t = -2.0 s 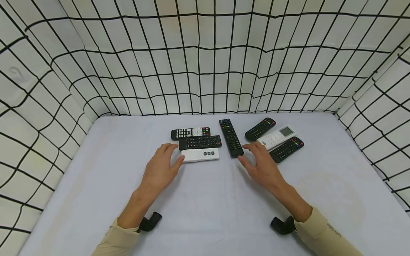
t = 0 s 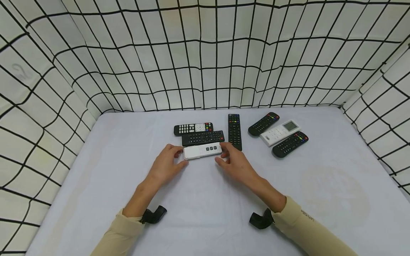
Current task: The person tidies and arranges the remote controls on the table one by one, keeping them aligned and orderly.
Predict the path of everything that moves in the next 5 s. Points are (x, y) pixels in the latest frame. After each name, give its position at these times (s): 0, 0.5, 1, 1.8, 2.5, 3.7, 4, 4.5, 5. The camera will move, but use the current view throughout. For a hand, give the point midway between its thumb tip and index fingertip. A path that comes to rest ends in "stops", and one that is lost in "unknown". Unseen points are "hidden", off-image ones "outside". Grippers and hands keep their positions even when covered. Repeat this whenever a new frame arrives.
slim white remote with three buttons: (202, 151) (201, 152) (200, 153) (197, 153) (192, 153) (178, 152) (173, 152) (166, 152) (158, 151)
left hand: (178, 156) (178, 156) (179, 157) (179, 161) (177, 164) (168, 162) (163, 163) (157, 163) (149, 162)
right hand: (210, 151) (208, 151) (206, 151) (202, 147) (195, 142) (181, 139) (176, 140) (170, 140) (162, 141)

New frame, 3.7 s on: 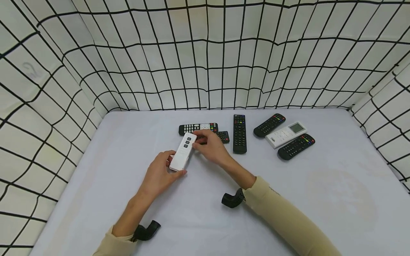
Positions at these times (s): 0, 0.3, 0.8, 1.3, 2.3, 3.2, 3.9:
slim white remote with three buttons: (183, 151) (178, 152) (171, 151) (163, 151) (152, 152) (144, 152) (144, 152)
left hand: (172, 162) (168, 163) (162, 162) (154, 161) (143, 161) (134, 161) (133, 161)
right hand: (186, 139) (181, 140) (175, 139) (167, 141) (155, 143) (146, 144) (145, 144)

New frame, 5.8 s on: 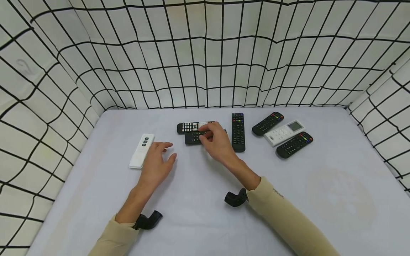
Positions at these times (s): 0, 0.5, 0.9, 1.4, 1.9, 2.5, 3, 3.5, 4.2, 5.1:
black rectangular remote with red power button: (199, 138) (199, 138) (207, 136) (206, 135) (205, 138) (203, 139) (202, 140) (200, 140) (195, 141) (189, 143)
left hand: (166, 150) (172, 147) (176, 143) (179, 141) (180, 145) (181, 148) (182, 151) (181, 153) (178, 155) (175, 156)
right hand: (192, 134) (207, 131) (212, 134) (212, 134) (210, 135) (209, 132) (209, 130) (206, 129) (200, 132) (192, 130)

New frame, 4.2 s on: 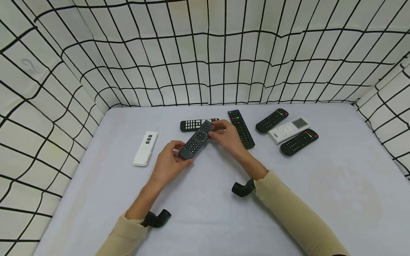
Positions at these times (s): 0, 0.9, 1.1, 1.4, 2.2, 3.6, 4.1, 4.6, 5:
black rectangular remote with red power button: (197, 140) (191, 141) (187, 141) (185, 141) (177, 142) (167, 147) stops
left hand: (181, 153) (178, 154) (175, 153) (172, 154) (166, 156) (157, 159) stops
right hand: (203, 129) (195, 128) (192, 128) (190, 128) (182, 130) (169, 132) stops

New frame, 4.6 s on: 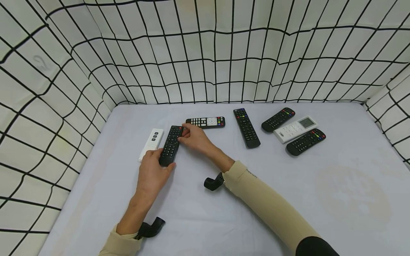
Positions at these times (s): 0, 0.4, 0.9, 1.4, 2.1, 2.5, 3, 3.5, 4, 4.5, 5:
black remote with white buttons: (206, 122) (206, 122) (206, 122) (206, 122) (206, 122) (206, 122) (207, 122) (207, 123) (213, 125) stops
left hand: (160, 157) (160, 156) (164, 153) (178, 145) (189, 139) (190, 135) (191, 133) (191, 133) (195, 136) (193, 133) (195, 137)
right hand: (173, 132) (173, 131) (175, 132) (191, 124) (210, 121) (214, 120) (214, 122) (214, 122) (219, 119) stops

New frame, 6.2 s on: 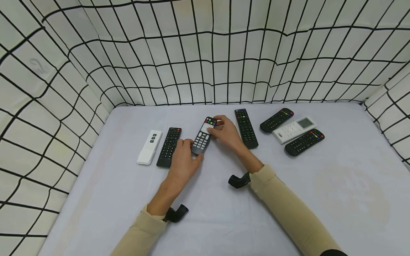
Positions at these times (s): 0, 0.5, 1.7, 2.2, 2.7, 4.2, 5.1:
black remote with white buttons: (204, 136) (199, 141) (192, 148) stops
left hand: (190, 148) (188, 152) (182, 161) (181, 161) (181, 161) (218, 153) (225, 150)
right hand: (204, 123) (198, 127) (189, 134) (188, 134) (189, 134) (221, 113) (243, 114)

